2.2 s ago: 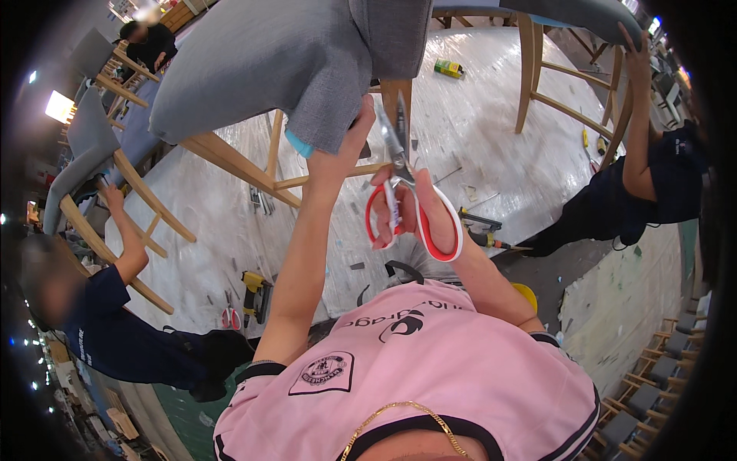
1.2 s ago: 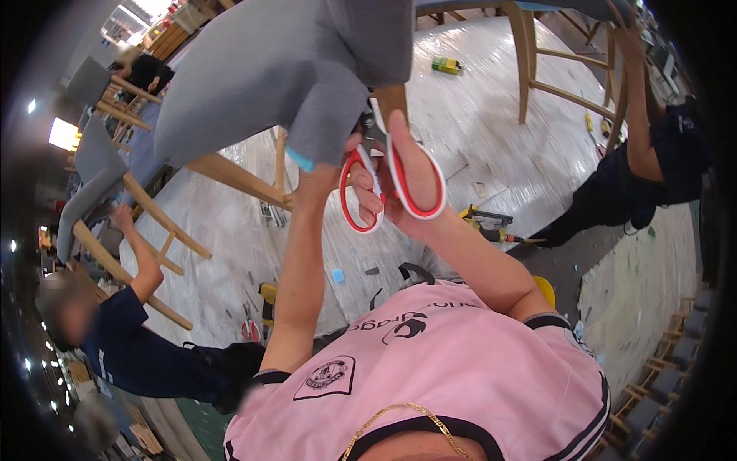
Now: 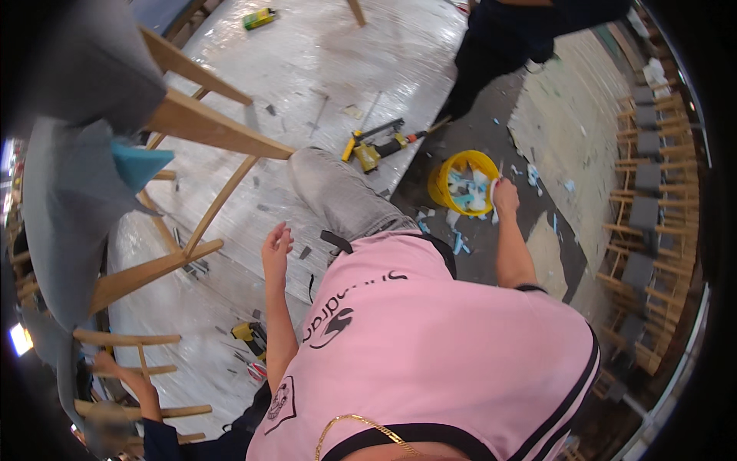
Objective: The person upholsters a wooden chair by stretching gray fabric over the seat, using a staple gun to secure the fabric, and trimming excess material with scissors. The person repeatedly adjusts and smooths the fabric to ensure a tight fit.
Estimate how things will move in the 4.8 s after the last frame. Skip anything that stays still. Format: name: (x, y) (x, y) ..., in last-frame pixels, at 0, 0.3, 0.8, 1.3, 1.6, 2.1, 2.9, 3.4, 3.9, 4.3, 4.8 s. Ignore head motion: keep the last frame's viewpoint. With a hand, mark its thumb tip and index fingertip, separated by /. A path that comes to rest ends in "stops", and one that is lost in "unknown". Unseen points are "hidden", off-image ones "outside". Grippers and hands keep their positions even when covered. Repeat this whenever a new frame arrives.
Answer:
red and white scissors: (493, 196) (388, 153) (301, 131) stops
wooden chair with gray fabric: (98, 196) (98, 196) (98, 196) (94, 184) (84, 194) (86, 198) (87, 189) (86, 205) (83, 204) (79, 205) (77, 217)
left hand: (286, 230)/(284, 222) (277, 242)/(276, 235) (297, 230)/(296, 222) (162, 197)/(165, 165) (131, 181)/(142, 144) (145, 169)/(152, 144) (145, 148)/(154, 121) (136, 163)/(142, 145) (142, 157)/(168, 140) (140, 177)/(157, 153) (107, 116)/(73, 118)
right hand: (492, 179)/(495, 181) (383, 151)/(389, 142) (179, 129)/(204, 133) (157, 145)/(196, 148) (156, 141)/(189, 144) (159, 132)/(173, 118) (163, 126)/(166, 115) (158, 143)/(175, 158) (164, 143)/(172, 172) (150, 178)/(185, 181) (144, 187)/(184, 201)

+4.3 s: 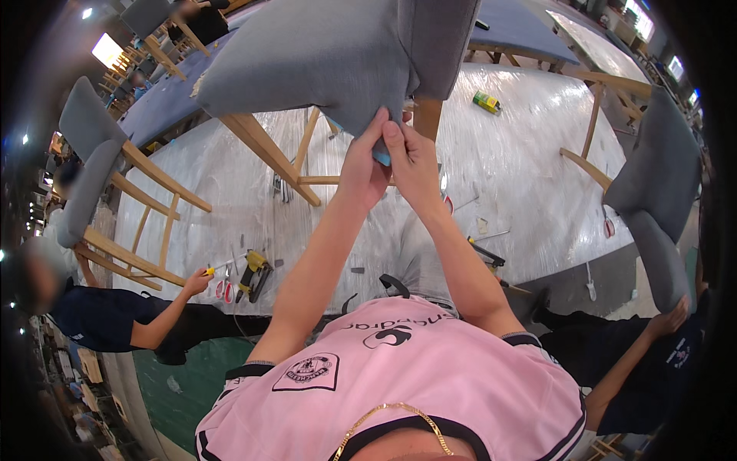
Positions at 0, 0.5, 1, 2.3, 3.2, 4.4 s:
wooden chair with gray fabric: (322, 69) (315, 72) (305, 59) (306, 67) (326, 85) (322, 89)
left hand: (378, 113)/(395, 116) (405, 65)/(385, 34) (409, 68)/(390, 35) (406, 64)/(395, 27) (412, 89)/(405, 12) (401, 60)/(402, 33)
right hand: (389, 123)/(391, 148) (384, 123)/(382, 156) (378, 117)/(368, 143) (369, 115)/(360, 136) (397, 136)/(408, 165) (367, 124)/(377, 155)

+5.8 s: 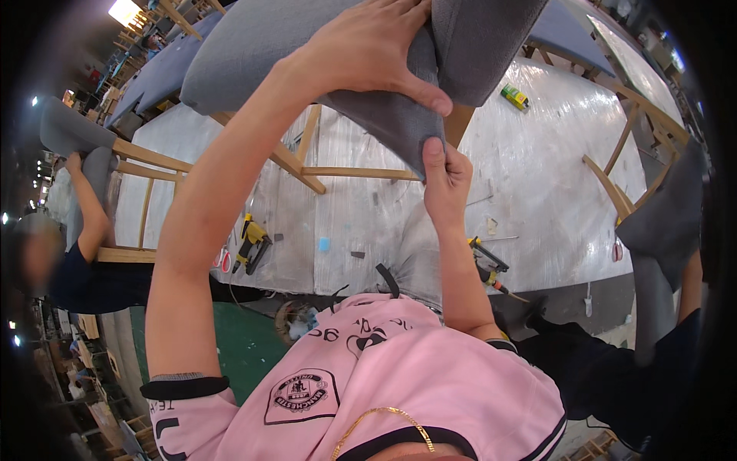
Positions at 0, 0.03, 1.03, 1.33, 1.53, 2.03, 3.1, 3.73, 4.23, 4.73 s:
wooden chair with gray fabric: (328, 69) (329, 68) (342, 70) (328, 45) (320, 59) (304, 66) (318, 74) (308, 75) (322, 78) (331, 79)
left hand: (444, 101)/outside (439, 103)/outside (404, 68)/(378, 14) (226, 35)/(218, 17) (243, 26)/(227, 14) (410, 26)/outside (431, 29)/outside (414, 31)/outside (369, 134)/(393, 112) (412, 128)/(407, 99)
right hand: (428, 137)/(424, 169) (431, 141)/(429, 169) (445, 126)/(457, 153) (433, 117)/(442, 145) (425, 128)/(435, 153) (439, 129)/(438, 135) (444, 133)/(448, 132) (448, 141)/(451, 126) (431, 141)/(439, 148) (422, 139)/(432, 147)

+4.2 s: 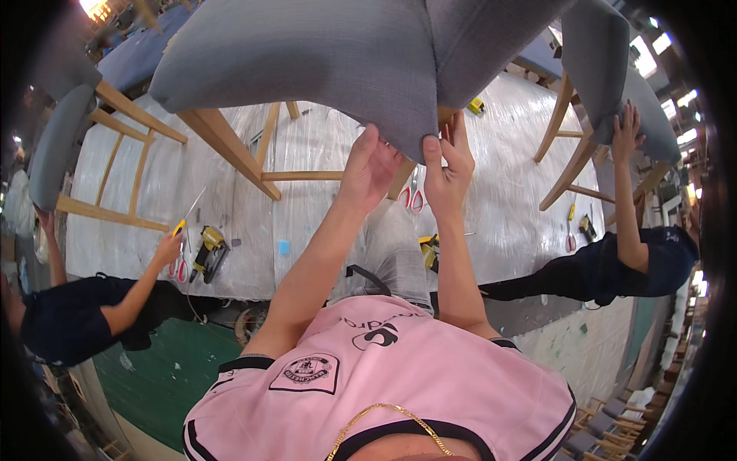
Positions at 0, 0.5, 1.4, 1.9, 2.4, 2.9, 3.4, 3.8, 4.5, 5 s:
wooden chair with gray fabric: (322, 69) (337, 69) (362, 60) (365, 60) (354, 58) (363, 61) (359, 60) (384, 76) (377, 69) (379, 19)
left hand: (367, 127)/(386, 109) (412, 123)/(400, 98) (413, 115)/(400, 96) (422, 118)/(404, 100) (423, 116)/(401, 103) (353, 93)/(390, 78) (364, 171)/(366, 158) (436, 101)/(438, 11) (410, 77)/(417, 24) (430, 23)/outside
right hand: (426, 137)/(426, 146) (418, 135)/(421, 144) (435, 128)/(428, 132) (433, 134)/(409, 142) (414, 132)/(395, 144) (405, 135)/(398, 153) (407, 126)/(401, 141) (417, 123)/(410, 133) (418, 124)/(418, 136) (434, 63)/(431, 75)

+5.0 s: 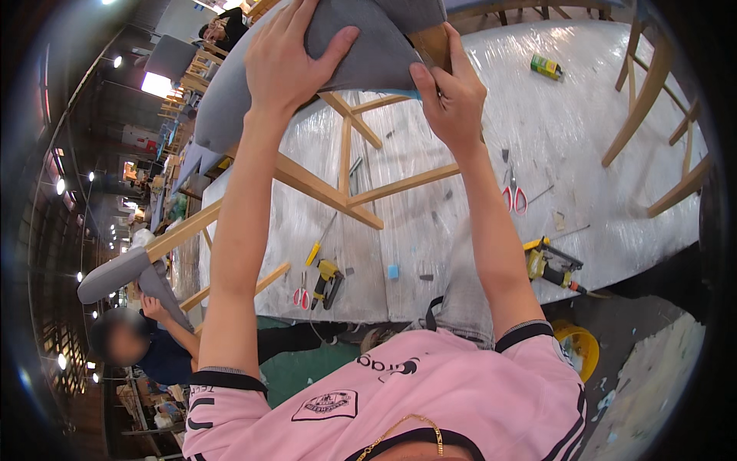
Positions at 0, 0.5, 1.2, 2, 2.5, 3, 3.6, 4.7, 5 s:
wooden chair with gray fabric: (317, 69) (324, 23) (321, 10) (316, 6) (323, 8) (313, 20) (313, 30) stops
left hand: (363, 37)/outside outside outside outside outside outside outside outside outside
right hand: (409, 70)/(427, 79) (404, 15)/(419, 27) outside/(412, 11) outside/(408, 9) outside/(411, 3) outside/(421, 2) (405, 34)/(402, 26) (473, 174)/(467, 174) (545, 277)/(539, 280)

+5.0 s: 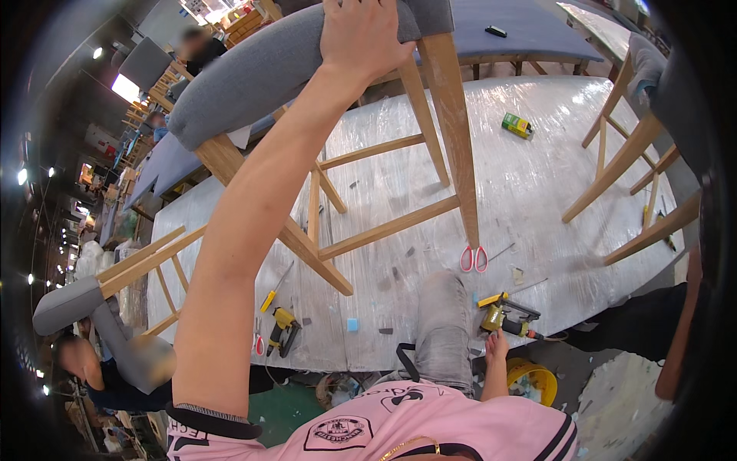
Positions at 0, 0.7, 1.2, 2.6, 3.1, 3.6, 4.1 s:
yellow pneumatic staple gun: (507, 319) (535, 264) (422, 139) (506, 215) (500, 321) (497, 315) (491, 314)
wooden chair with gray fabric: (305, 75) (302, 78) (302, 85) (310, 94) (333, 196) (323, 181) (282, 219)
left hand: (411, 37)/outside (404, 37)/(379, 1) (406, 43)/(387, 5) (395, 71)/(385, 7) (405, 191)/(412, 65) (401, 81)/(411, 54) (173, 222)/(188, 185)
right hand: (500, 323)/(494, 326) (518, 263)/(537, 250) (400, 125)/(417, 114) (461, 207)/(476, 204) (499, 316)/(497, 311) (485, 311)/(479, 328) (491, 288)/(491, 290)

